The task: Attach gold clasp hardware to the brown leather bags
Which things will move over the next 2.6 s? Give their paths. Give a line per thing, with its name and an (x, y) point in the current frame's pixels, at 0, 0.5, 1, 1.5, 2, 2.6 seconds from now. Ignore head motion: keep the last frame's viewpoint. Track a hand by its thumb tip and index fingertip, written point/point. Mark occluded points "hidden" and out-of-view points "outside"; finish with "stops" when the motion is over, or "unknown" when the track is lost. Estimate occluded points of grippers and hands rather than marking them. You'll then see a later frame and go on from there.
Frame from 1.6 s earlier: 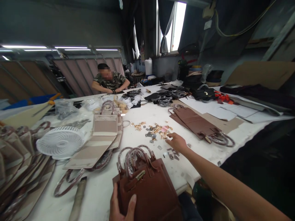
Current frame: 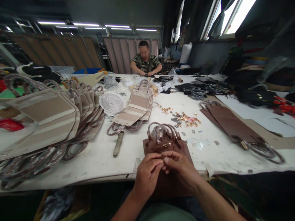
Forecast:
small gold clasp piece: (164, 156) (169, 149) (166, 151) (157, 152) (159, 153) (159, 154)
left hand: (160, 164)/(164, 163) (158, 152)/(157, 149) (150, 151)/(151, 148) (150, 152)/(149, 148) (153, 154)/(149, 146) (156, 153)/(155, 148)
right hand: (164, 159)/(162, 155) (168, 151)/(167, 149) (166, 154)/(165, 152) (159, 157)/(158, 154) stops

